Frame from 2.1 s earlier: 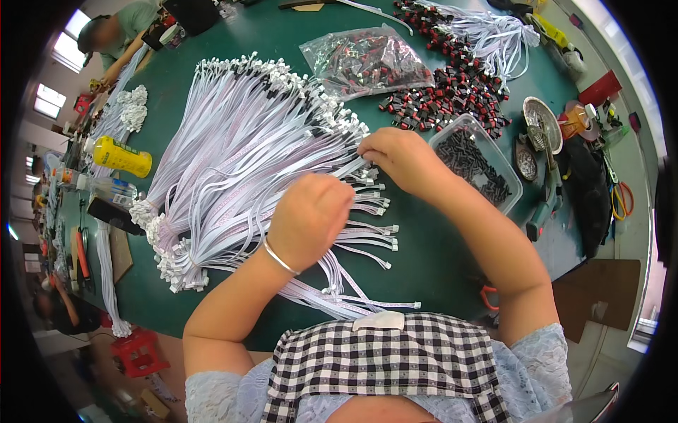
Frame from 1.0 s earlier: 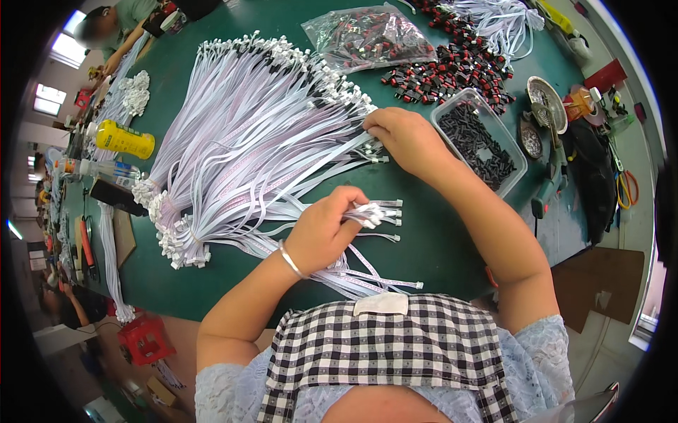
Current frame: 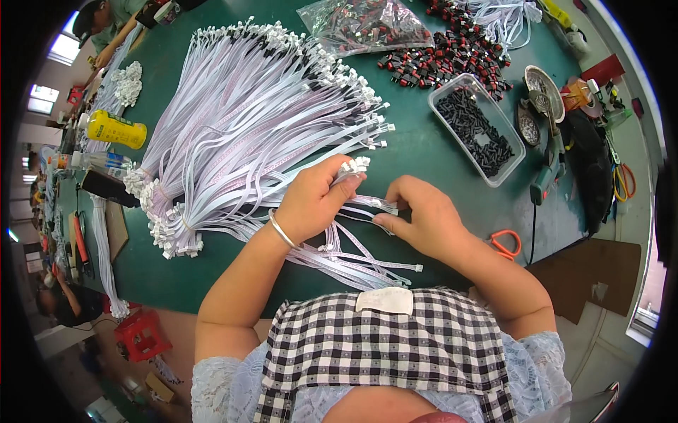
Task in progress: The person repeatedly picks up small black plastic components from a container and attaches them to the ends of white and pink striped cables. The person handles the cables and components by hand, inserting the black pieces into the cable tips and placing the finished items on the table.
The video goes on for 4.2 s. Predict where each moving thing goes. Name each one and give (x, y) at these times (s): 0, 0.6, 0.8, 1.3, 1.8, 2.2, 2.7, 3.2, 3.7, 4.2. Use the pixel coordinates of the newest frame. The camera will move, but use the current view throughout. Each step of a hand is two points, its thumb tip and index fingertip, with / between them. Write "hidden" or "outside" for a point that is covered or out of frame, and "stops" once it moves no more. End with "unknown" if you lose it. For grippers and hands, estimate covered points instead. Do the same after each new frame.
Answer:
bunch of white and pink cables with connectors: (351, 169) (352, 193) (355, 197) (349, 177) (352, 181) (351, 182) (350, 186) (350, 187) stops
left hand: (356, 180)/(357, 178) (357, 214)/(368, 190) (359, 206)/(360, 196) (359, 185)/(359, 181) (364, 188)/(363, 182) (363, 189)/(366, 184) (360, 193)/(360, 183) (362, 194)/(359, 188) (363, 194)/(360, 187) (367, 196)/(363, 186)
right hand: (382, 220)/(388, 202) (464, 119)/(460, 113) (465, 117)/(461, 103) (470, 127)/(469, 120) (434, 243)/(430, 237) (406, 270)/(403, 264) (393, 179)/(391, 173) (384, 186)/(383, 180) stops

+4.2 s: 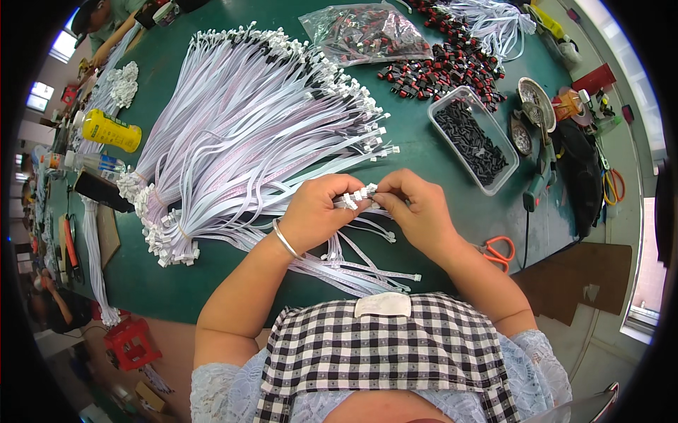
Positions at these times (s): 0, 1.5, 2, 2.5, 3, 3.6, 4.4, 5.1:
bunch of white and pink cables with connectors: (355, 197) (361, 195) (353, 176) (345, 176) (352, 190) (347, 178) (344, 183) (337, 182)
left hand: (366, 206)/(362, 196) (345, 205)/(350, 181) (349, 189)/(346, 176) (351, 190)/(354, 183) (356, 201)/(357, 193) (359, 190)/(356, 186) (358, 191)/(358, 185) (353, 191)/(349, 187)
right hand: (378, 196)/(382, 191) (375, 201)/(368, 190) (378, 182)/(379, 176) (420, 163)/(419, 153) (468, 143)/(469, 136) (460, 138)/(456, 135) (470, 131)/(467, 124) (464, 143)/(462, 135)

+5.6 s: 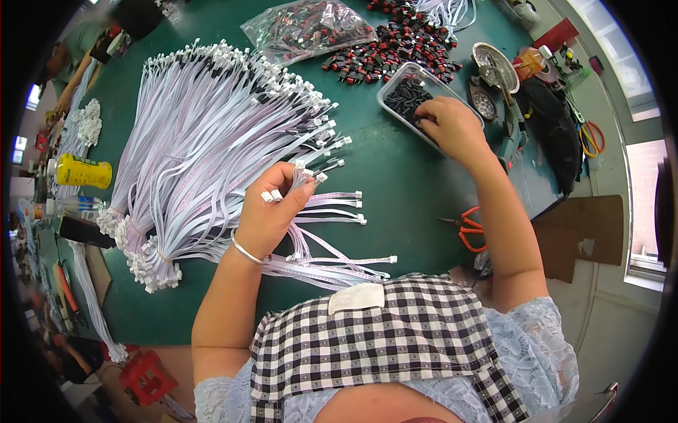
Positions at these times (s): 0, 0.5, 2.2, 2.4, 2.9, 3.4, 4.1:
small black plastic sleeve: hidden hidden hidden hidden hidden (343, 158) (330, 170)
right hand: (422, 122)/(423, 115) (433, 111)/(433, 106) (444, 116)/(442, 109) (445, 106)/(445, 101) (437, 108)/(434, 105) (347, 149)/(342, 160) (336, 175)/(337, 168)

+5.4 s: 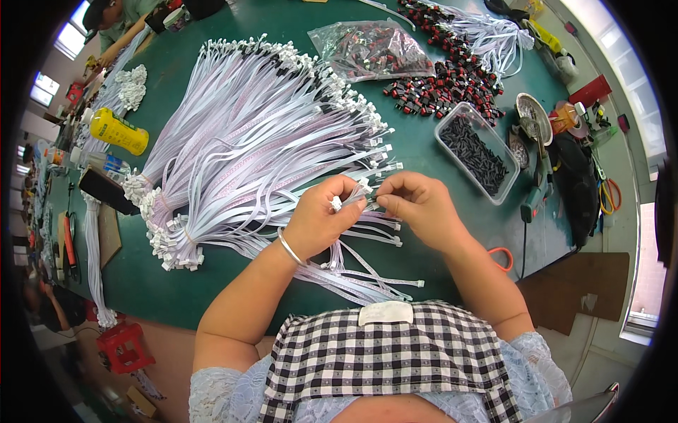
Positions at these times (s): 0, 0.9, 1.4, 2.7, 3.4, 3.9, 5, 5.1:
left hand: (363, 205)/(362, 199) (367, 215)/(362, 205) (366, 212)/(363, 200) (363, 210)/(361, 196) (360, 220)/(358, 187) (360, 196)/(362, 188) (362, 199)/(366, 183) (362, 201)/(366, 183)
right hand: (380, 200)/(379, 198) (389, 200)/(386, 193) (388, 192)/(387, 182) (374, 204)/(370, 184) (374, 208)/(372, 197) (388, 204)/(387, 194) (485, 159)/(475, 150) (485, 159)/(475, 150)

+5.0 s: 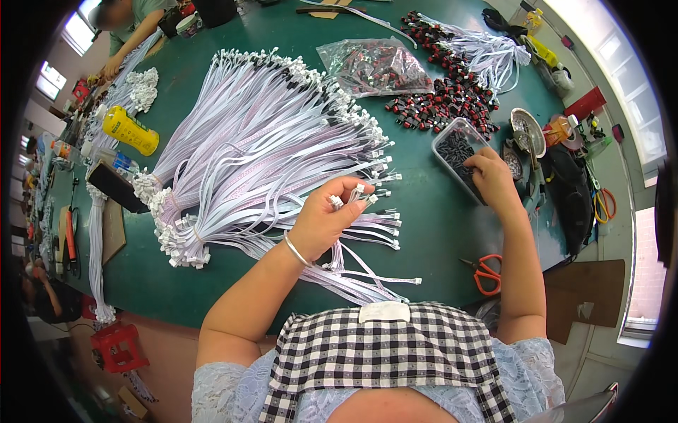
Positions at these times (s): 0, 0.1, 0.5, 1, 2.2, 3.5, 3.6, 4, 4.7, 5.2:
bunch of white and pink cables with connectors: (354, 197) (354, 197) (354, 197) (353, 198) (353, 199) (359, 214) (355, 221) (367, 234) (361, 214) (357, 212)
small black plastic sleeve: hidden hidden hidden hidden hidden (408, 197) (399, 203) (393, 211) (403, 218) (395, 210)
left hand: (363, 206)/(367, 191) (363, 207)/(367, 191) (366, 206)/(366, 194) (364, 207)/(365, 199) (365, 209)/(364, 200) (367, 228)/(364, 218) (359, 239)/(357, 227) (362, 240)/(370, 232) (369, 220)/(371, 217) (367, 221)/(365, 221)
right hand: (479, 171)/(470, 162) (479, 171)/(470, 163) (467, 172)/(460, 163) (473, 163)/(475, 158) (373, 203)/(373, 197) (411, 203)/(414, 194) (402, 208)/(404, 202) (401, 214)/(399, 204) (408, 222)/(408, 215) (398, 220)/(401, 212)

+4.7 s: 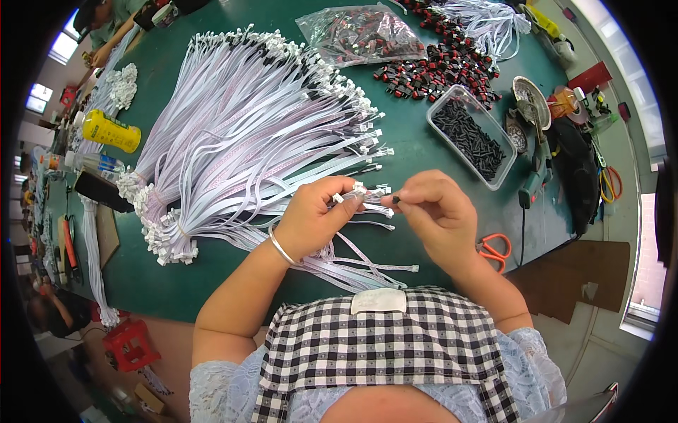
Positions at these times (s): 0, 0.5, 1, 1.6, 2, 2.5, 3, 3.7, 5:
bunch of white and pink cables with connectors: (350, 195) (345, 192) (351, 195) (348, 194) (349, 195) (354, 196) (351, 186) (323, 161) (330, 175)
small black plastic sleeve: (395, 199) (387, 189) (379, 197) (377, 197) (376, 197) (369, 203) hidden hidden hidden
left hand: (359, 201)/(362, 197) (357, 202)/(355, 202) (360, 203)/(356, 202) (358, 203)/(356, 201) (359, 202)/(355, 201) (359, 206)/(358, 201) (347, 205)/(352, 185) (328, 167)/(331, 155) (349, 183)/(348, 179)
right hand: (401, 203)/(401, 195) (391, 201)/(393, 191) (384, 205)/(389, 200) (384, 205)/(388, 199) (383, 205)/(387, 199) (377, 208)/(377, 199) (361, 195)/(361, 165) (378, 189)/(374, 162) (473, 138)/(477, 134)

